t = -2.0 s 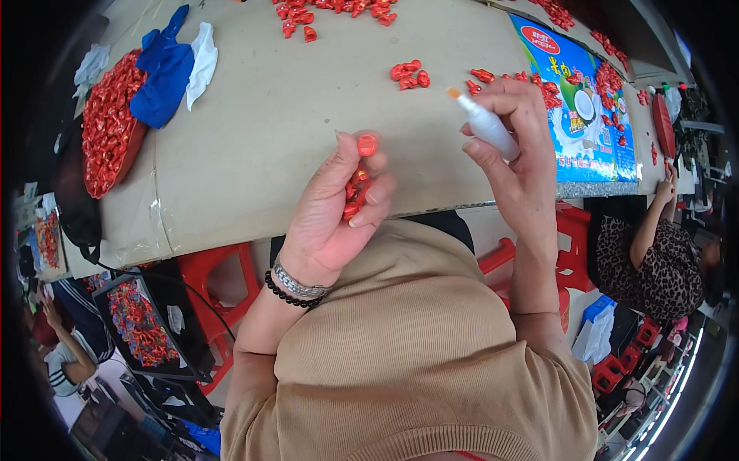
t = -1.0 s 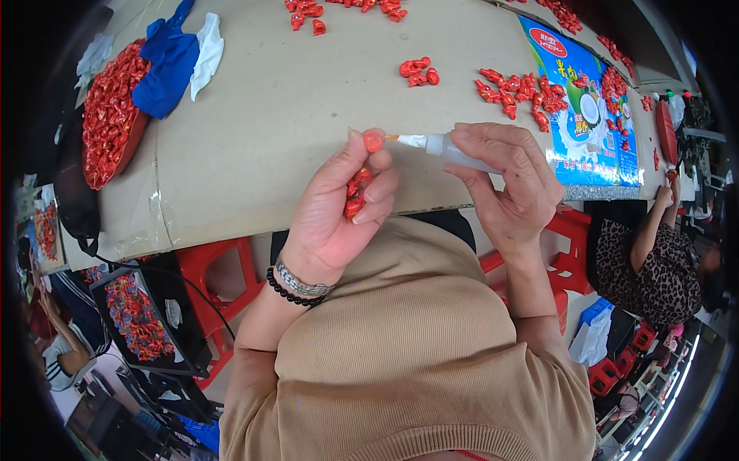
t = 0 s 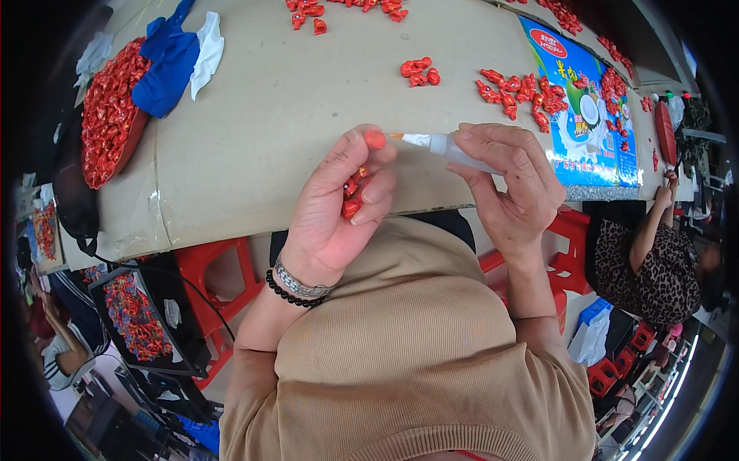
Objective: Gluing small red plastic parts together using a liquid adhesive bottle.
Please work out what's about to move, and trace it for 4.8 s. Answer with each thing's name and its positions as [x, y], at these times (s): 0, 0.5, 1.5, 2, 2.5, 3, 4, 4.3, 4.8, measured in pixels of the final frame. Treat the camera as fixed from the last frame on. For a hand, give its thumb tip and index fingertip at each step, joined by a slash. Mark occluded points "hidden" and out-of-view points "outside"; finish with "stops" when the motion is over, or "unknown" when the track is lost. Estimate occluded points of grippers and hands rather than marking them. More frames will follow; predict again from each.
white glue bottle with needle tip: [462, 150] [468, 153] [461, 158] [469, 147] [475, 93] [453, 141] [443, 151] [445, 149] [435, 153]
small red plastic half with round rim: [374, 139] [370, 137] [363, 136] [363, 135] [362, 139] [349, 135] [342, 156] [346, 157] [353, 160]
left hand: [349, 134]/[373, 139] [351, 135]/[371, 123] [358, 145]/[353, 121] [356, 145]/[357, 122] [336, 134]/[365, 136] [318, 129]/[353, 136] [314, 123]/[342, 170] [317, 124]/[344, 172] [324, 125]/[351, 173]
right hand: [466, 157]/[469, 138] [481, 159]/[477, 140] [473, 162]/[472, 148] [459, 161]/[476, 131] [454, 105]/[467, 74] [443, 153]/[447, 123] [445, 158]/[434, 131] [446, 156]/[438, 129] [437, 161]/[430, 134]

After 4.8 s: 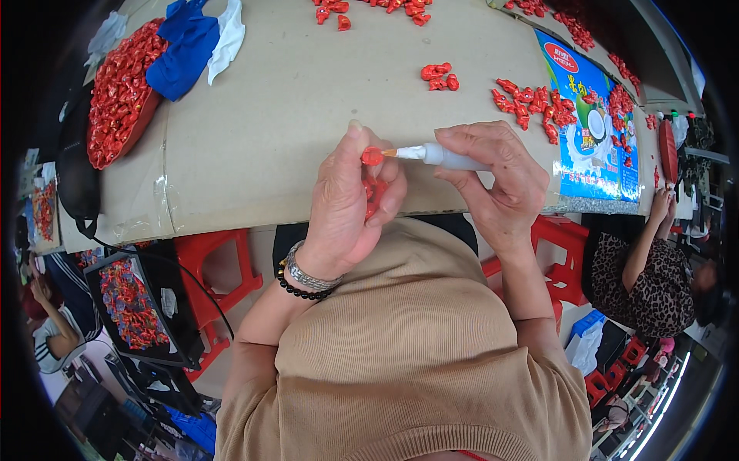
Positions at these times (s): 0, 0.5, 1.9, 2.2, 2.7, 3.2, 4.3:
white glue bottle with needle tip: [453, 157] [463, 160] [517, 131] [491, 82] [480, 100] [481, 124] [474, 149]
small red plastic half with round rim: [372, 157] [362, 144] [369, 137] [378, 143] [383, 142] [391, 133] [405, 155]
small red plastic part: [453, 82] [453, 82] [453, 82] [453, 82] [446, 103] [438, 127] [419, 154]
left hand: [346, 120]/[368, 170] [330, 121]/[369, 153] [340, 125]/[378, 138] [351, 131]/[374, 139] [357, 129]/[379, 135] [369, 135]/[392, 124] [387, 144]/[392, 157]
right hand: [453, 165]/[451, 137] [456, 168]/[457, 139] [481, 127]/[512, 113] [471, 86]/[476, 69] [466, 101]/[475, 92] [432, 141]/[430, 111] [423, 159]/[426, 140]

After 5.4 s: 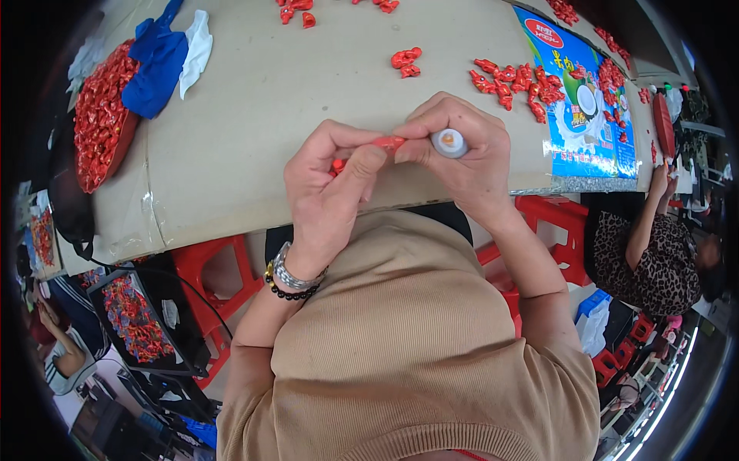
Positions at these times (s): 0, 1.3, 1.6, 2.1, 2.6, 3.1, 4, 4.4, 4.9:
white glue bottle with needle tip: [449, 142] [552, 95] [556, 82] [506, 101] [461, 136] [453, 137] stops
handful of small red plastic parts: [338, 167] [338, 173] [349, 178] [345, 190] [342, 190] [345, 192] [341, 191] stops
small red plastic half with round rim: [382, 143] [497, 69] hidden hidden hidden hidden hidden hidden hidden
small red plastic part: [396, 142] [512, 73] hidden hidden hidden hidden hidden hidden hidden
left hand: [381, 145]/[379, 143] [338, 130]/[353, 101] [346, 125]/[374, 111] [334, 120]/[370, 124] [328, 124]/[368, 124] [337, 124]/[371, 127] [332, 125]/[364, 123] [336, 127]/[357, 116] [341, 134]/[347, 114]
right hand: [394, 153]/[409, 133] [521, 76]/[522, 73] [534, 73]/[538, 70] [486, 110]/[501, 80] [463, 145]/[472, 125] [458, 149]/[461, 127] [455, 147]/[464, 123] [465, 144]/[468, 127] [455, 150]/[467, 128]

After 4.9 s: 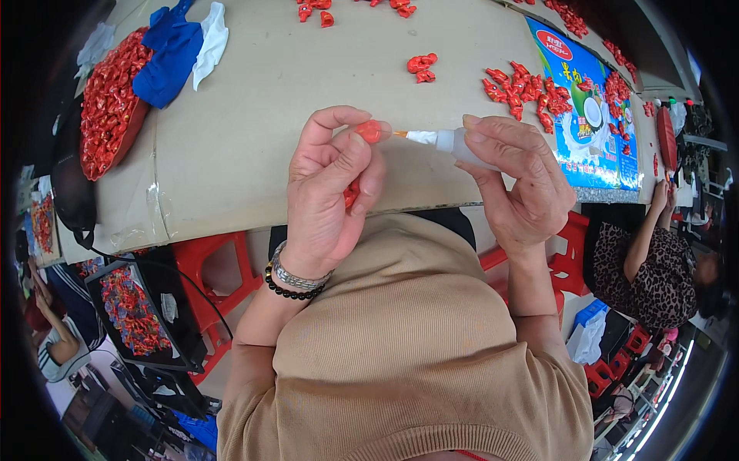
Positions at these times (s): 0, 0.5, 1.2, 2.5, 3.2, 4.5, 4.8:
white glue bottle with needle tip: [466, 145] [467, 147] hidden [457, 146] [464, 148] [503, 94] [465, 71]
left hand: [356, 136]/[362, 116] [350, 134]/[354, 113] [348, 132]/[361, 112] [335, 128]/[380, 143] [332, 125]/[366, 130] [333, 125]/[369, 131] [338, 129]/[371, 125]

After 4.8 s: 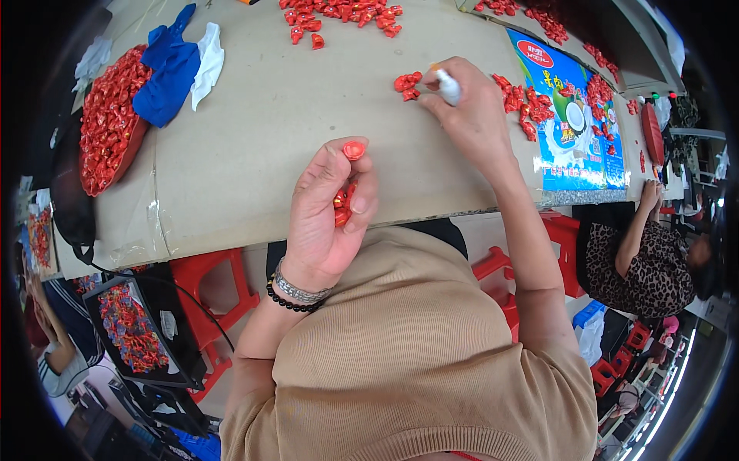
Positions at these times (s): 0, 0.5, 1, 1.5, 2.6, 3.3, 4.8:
white glue bottle with needle tip: [448, 88] [469, 108] [456, 132] [453, 142] [447, 161] [455, 183] [522, 110]
small red plastic half with round rim: [353, 150] [357, 150] [368, 153] [370, 157] [383, 170] [379, 171] [464, 88]
small red plastic part: [410, 95] [422, 113] [410, 135] [393, 144] [389, 166] [395, 168] [481, 90]
left hand: [331, 149]/[361, 144] [336, 151]/[364, 143] [344, 156]/[370, 146] [347, 158]/[373, 148] [370, 162]/[376, 180] [380, 178]/[370, 159] [353, 158]/[355, 129]
right hand: [431, 93]/[437, 78] [424, 109]/[424, 103] [421, 122]/[412, 116] [406, 135]/[400, 127] [385, 167]/[392, 154] [393, 172]/[406, 161] [488, 91]/[486, 92]

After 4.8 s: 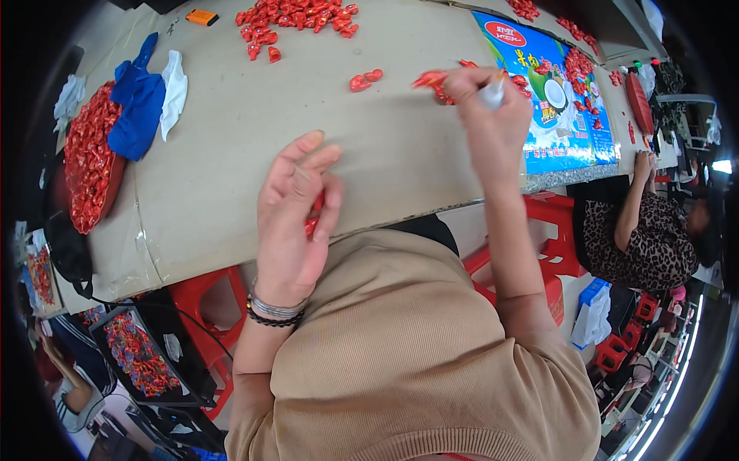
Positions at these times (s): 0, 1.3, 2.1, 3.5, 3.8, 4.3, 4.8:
white glue bottle with needle tip: [492, 95] [417, 166] [418, 141] [411, 165] stops
handful of small red plastic parts: [313, 217] [310, 212] [320, 211] hidden hidden [296, 186] hidden
small red plastic half with round rim: hidden [321, 195] [320, 167] [320, 165] [321, 165] [315, 167] [313, 164]
left hand: [316, 171]/[317, 138] [317, 166]/[332, 143] [309, 170]/[329, 156] [316, 171]/[321, 153] [319, 173]/[317, 154] [317, 173]/[305, 157] [295, 171]/[319, 158]
right hand: [453, 80]/[452, 81] [371, 169]/[364, 155] [401, 161]/[402, 126] [431, 172]/[417, 150] [411, 175]/[419, 154] [411, 176]/[419, 155] [412, 182]/[423, 157]

